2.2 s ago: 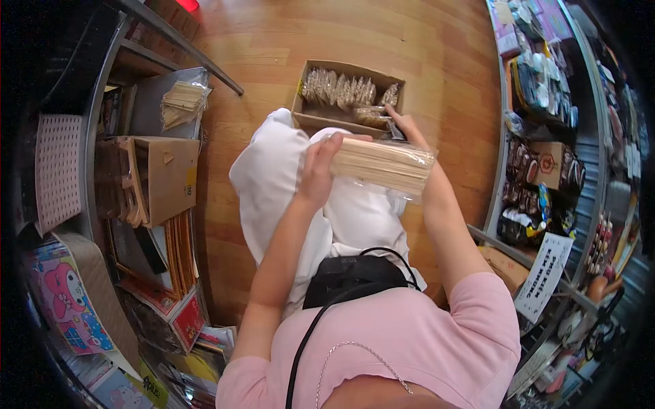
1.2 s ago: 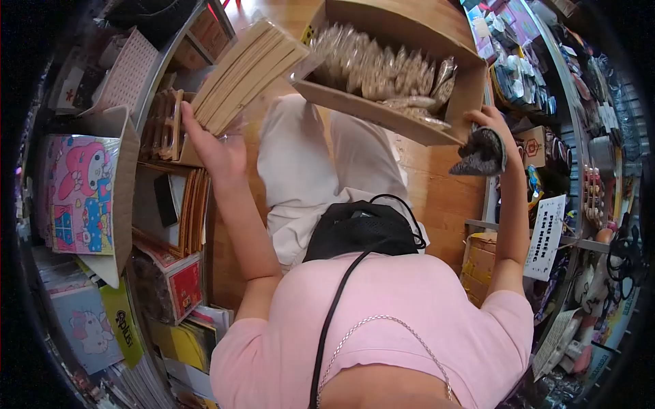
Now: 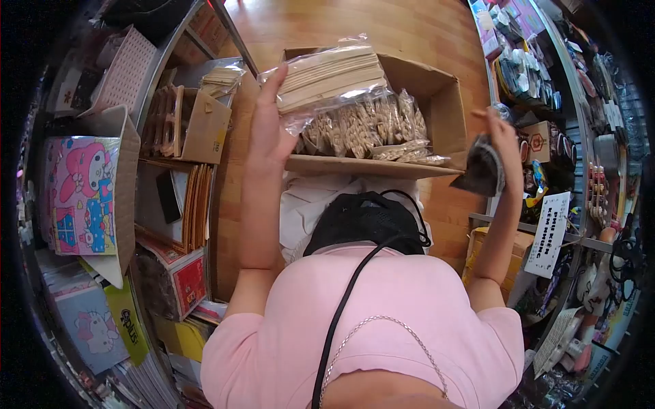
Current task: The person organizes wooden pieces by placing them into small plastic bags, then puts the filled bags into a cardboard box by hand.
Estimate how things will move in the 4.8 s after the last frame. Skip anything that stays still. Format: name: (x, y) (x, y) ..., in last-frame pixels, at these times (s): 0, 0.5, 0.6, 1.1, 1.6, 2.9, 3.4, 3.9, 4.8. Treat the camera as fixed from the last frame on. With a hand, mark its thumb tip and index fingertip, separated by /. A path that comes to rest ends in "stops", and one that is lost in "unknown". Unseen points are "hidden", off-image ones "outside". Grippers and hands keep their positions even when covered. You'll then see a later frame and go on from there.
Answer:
gray cleaning cloth: (481, 170) (302, 99) (325, 83) (332, 63) (346, 62) (346, 56) (420, 51) (413, 79) (413, 76)
clear bag of wooden sticks: (327, 78) (355, 78) (311, 92) (310, 84) (313, 79) (302, 97) (265, 21) (411, 18) (386, 12)
left hand: (280, 65)/(303, 62) (271, 80)/(306, 73) (270, 80)/(303, 74) (269, 74)/(304, 71) (269, 76)/(298, 73) (247, 90)/(287, 80) (229, 40)/(227, 37) (366, 40)/(401, 29) (403, 87)/(430, 38)
right hand: (487, 109)/(474, 121) (301, 97)/(292, 82) (326, 73)/(315, 57) (334, 55)/(324, 44) (349, 47)/(335, 31) (335, 70)/(314, 58) (445, 26)/(431, 9) (476, 23)/(400, 16) (441, 31)/(411, 20)

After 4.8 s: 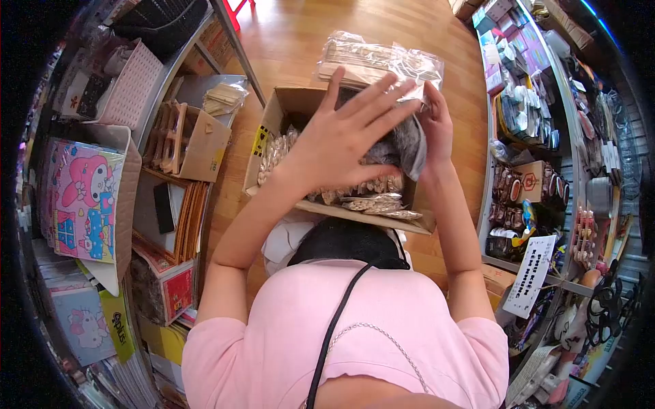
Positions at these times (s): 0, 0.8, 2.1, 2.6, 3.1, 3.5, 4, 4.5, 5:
gray cleaning cloth: (399, 135) (412, 84) (383, 76) (368, 71) (331, 97) (367, 83) (355, 93) (237, 114) (255, 132)
clear bag of wooden sticks: (381, 65) (344, 75) (365, 75) (322, 84) (378, 86) (344, 98) (339, 97) (378, 77) (323, 85)
left hand: (386, 150)/(417, 105) (426, 90)/(450, 78) (376, 84)/(422, 70) (388, 115)/(417, 79) (326, 146)/(364, 115) (379, 128)/(414, 86) (372, 149)/(402, 94) (236, 119)/(234, 97) (267, 110)/(262, 110)
right hand: (435, 88)/(405, 76) (389, 111)/(382, 91) (413, 99)/(401, 76) (412, 98)/(391, 80) (429, 93)/(400, 77) (428, 87)/(392, 76) (413, 92)/(380, 87) (437, 83)/(408, 69) (420, 93)/(388, 78)

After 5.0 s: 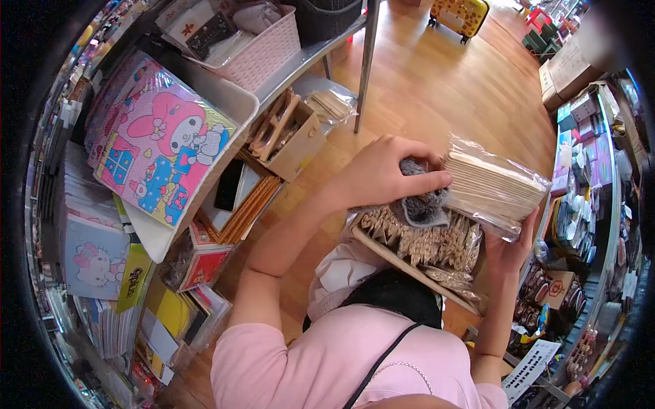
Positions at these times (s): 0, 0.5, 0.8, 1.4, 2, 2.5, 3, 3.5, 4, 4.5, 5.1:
gray cleaning cloth: (421, 194) (357, 136) (352, 131) (356, 130) (500, 223) (529, 238) (533, 229) (517, 223) (405, 186) (412, 171) (477, 103)
clear bag of wooden sticks: (494, 188) (368, 83) (328, 102) (332, 109) stops
clear bag of wide wooden sticks: hidden hidden hidden hidden hidden hidden (425, 180) (391, 142) (469, 149) (454, 144) (450, 173)
left hand: (448, 186)/(428, 174) (342, 114)/(351, 113) (332, 120)/(338, 117) (331, 107)/(351, 109) (503, 207)/(503, 200) (439, 213)/(438, 199) (401, 129)/(408, 143) (336, 130)/(362, 128) (400, 154)/(431, 151) (399, 154)/(420, 147) (425, 159)/(436, 155)
right hand: (535, 212)/(518, 188) (538, 210)/(513, 179) (530, 209)/(509, 186) (518, 204)/(509, 190) (508, 217)/(530, 197) (547, 234)/(571, 220) (551, 229)/(560, 219) (537, 211)/(542, 195) (414, 187)/(422, 161) (422, 177)/(429, 150) (477, 121)/(491, 100)

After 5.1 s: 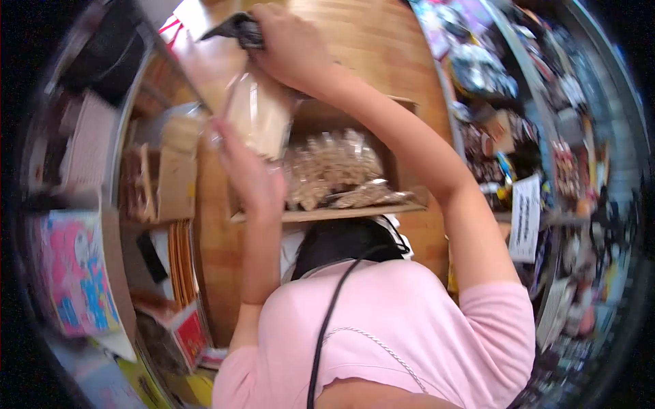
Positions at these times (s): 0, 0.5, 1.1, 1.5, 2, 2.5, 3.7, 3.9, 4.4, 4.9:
gray cleaning cloth: (242, 33) (255, 25) (302, 21) (267, 47) (274, 37) (292, 30) (240, 59) (218, 129) (218, 162) (308, 12)
clear bag of wide wooden sticks: (258, 110) (275, 113) (282, 100) (284, 115) (291, 111) (296, 106) (225, 130) (198, 114) (181, 128) (207, 7)
left hand: (215, 121)/(240, 106) (226, 123)/(242, 106) (226, 111)/(247, 86) (244, 115)/(253, 100) (254, 111)/(260, 100) (253, 110)/(265, 98) (199, 141)/(232, 124) (184, 139)/(215, 119) (158, 155)/(184, 120) (156, 168)/(142, 138)
right hand: (253, 46)/(254, 19) (267, 41)/(278, 14) (299, 38)/(314, 15) (282, 62)/(279, 30) (278, 55)/(291, 17) (295, 46)/(300, 16) (233, 72)/(229, 52) (221, 134)/(201, 111) (225, 155)/(188, 145) (302, 11)/(302, 5)

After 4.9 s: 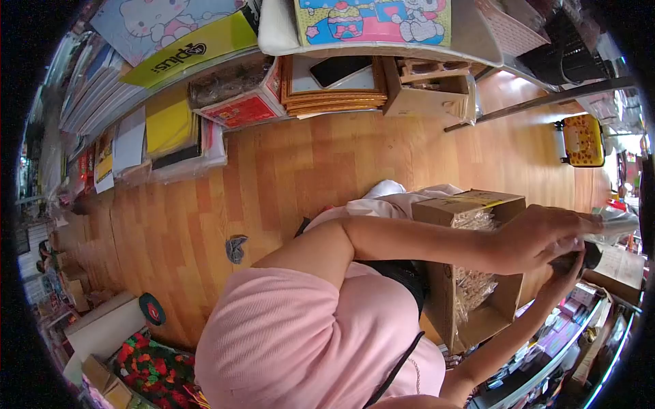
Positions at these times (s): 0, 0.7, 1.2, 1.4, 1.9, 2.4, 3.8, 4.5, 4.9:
gray cleaning cloth: (579, 257) (534, 265) (525, 274) (538, 202) (552, 298) (562, 288) (558, 263) (551, 216) (553, 278)
clear bag of wide wooden sticks: (608, 227) (563, 274) (562, 257) (562, 253) (543, 231) (555, 234) (550, 278) (545, 276) (545, 289)
left hand: (576, 244)/(587, 227) (574, 222)/(586, 172) (557, 254)/(556, 241) (546, 177)/(548, 175) (563, 311)/(581, 287) (563, 297)/(585, 290) (570, 258)/(586, 257) (558, 223)/(579, 208) (562, 269)/(584, 270)
right hand: (582, 258)/(582, 248) (555, 302)/(556, 277) (559, 294)/(558, 260) (565, 297)/(565, 268) (537, 300)/(547, 277) (550, 308)/(556, 278) (549, 304)/(556, 285) (551, 310)/(557, 290) (550, 309)/(556, 291)

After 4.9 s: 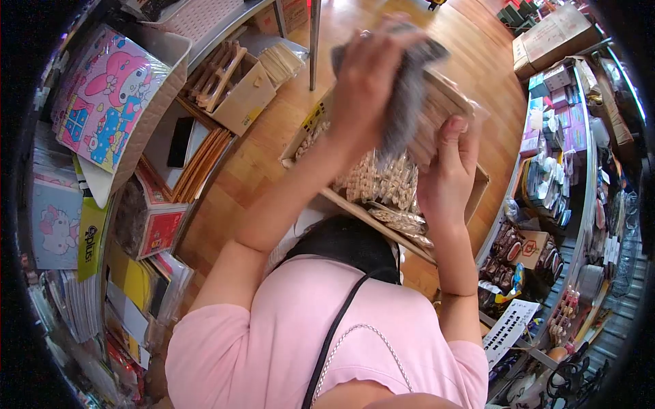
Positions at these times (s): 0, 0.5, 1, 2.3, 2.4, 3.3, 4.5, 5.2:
gray cleaning cloth: (405, 90) (394, 98) (325, 49) (289, 71) (288, 68) (273, 103) (265, 115) (294, 108)
clear bag of wide wooden sticks: (430, 107) (412, 68) (406, 89) (285, 47) (276, 47) (287, 60) stops
slim clear bag of wooden sticks: hidden hidden hidden hidden hidden hidden (427, 199) (447, 112)
left hand: (408, 70)/(424, 36) (383, 64)/(387, 69) (311, 27)/(321, 24) (274, 65)/(281, 64) (274, 64)/(282, 60) (269, 83)/(262, 80) (261, 94)/(257, 88) (286, 95)/(304, 74)
right hand: (455, 117)/(450, 93) (455, 121)/(451, 101) (460, 123)/(453, 104) (428, 81)/(418, 75) (430, 81)/(420, 75) (380, 154)/(393, 130) (450, 183)/(454, 185) (480, 133)/(450, 125)

